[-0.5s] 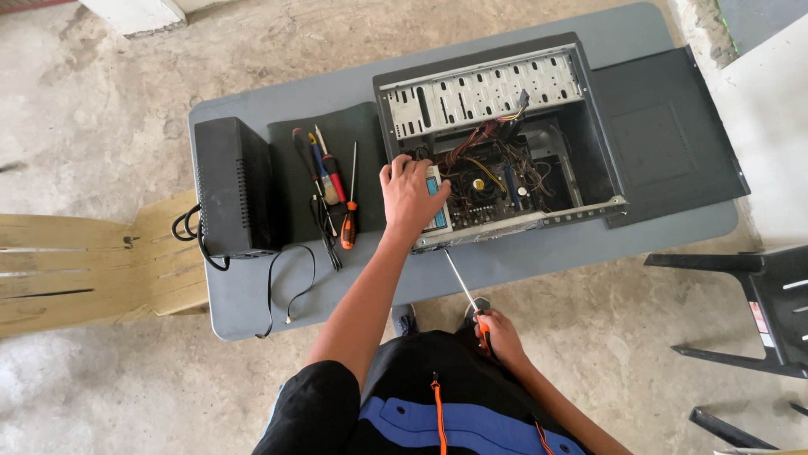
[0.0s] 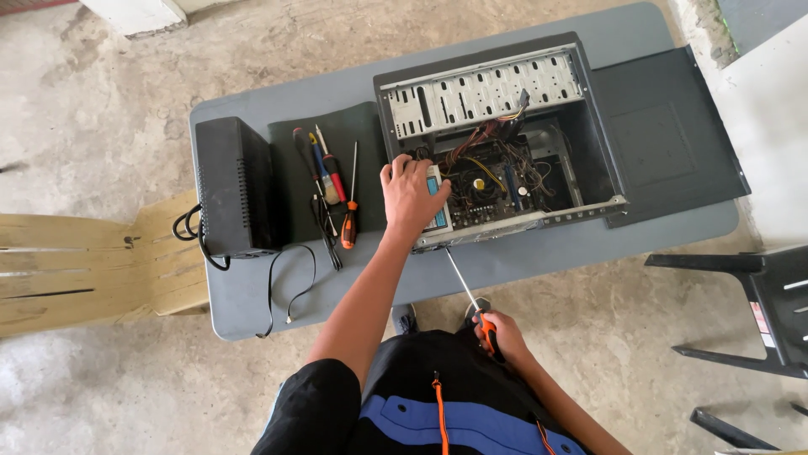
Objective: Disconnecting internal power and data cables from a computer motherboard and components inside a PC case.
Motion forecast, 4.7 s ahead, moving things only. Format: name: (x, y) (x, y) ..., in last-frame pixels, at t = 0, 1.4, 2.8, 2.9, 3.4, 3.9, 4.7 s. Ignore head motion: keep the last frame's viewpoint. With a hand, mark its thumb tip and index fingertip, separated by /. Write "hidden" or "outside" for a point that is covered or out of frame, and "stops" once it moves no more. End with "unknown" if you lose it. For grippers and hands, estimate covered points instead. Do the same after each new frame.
right hand: (483, 312)/(474, 324) (462, 320)/(467, 313) (480, 321)/(493, 306) (479, 318)/(485, 313) (484, 313)/(477, 318) (483, 313)/(477, 320) (485, 310)/(473, 325)

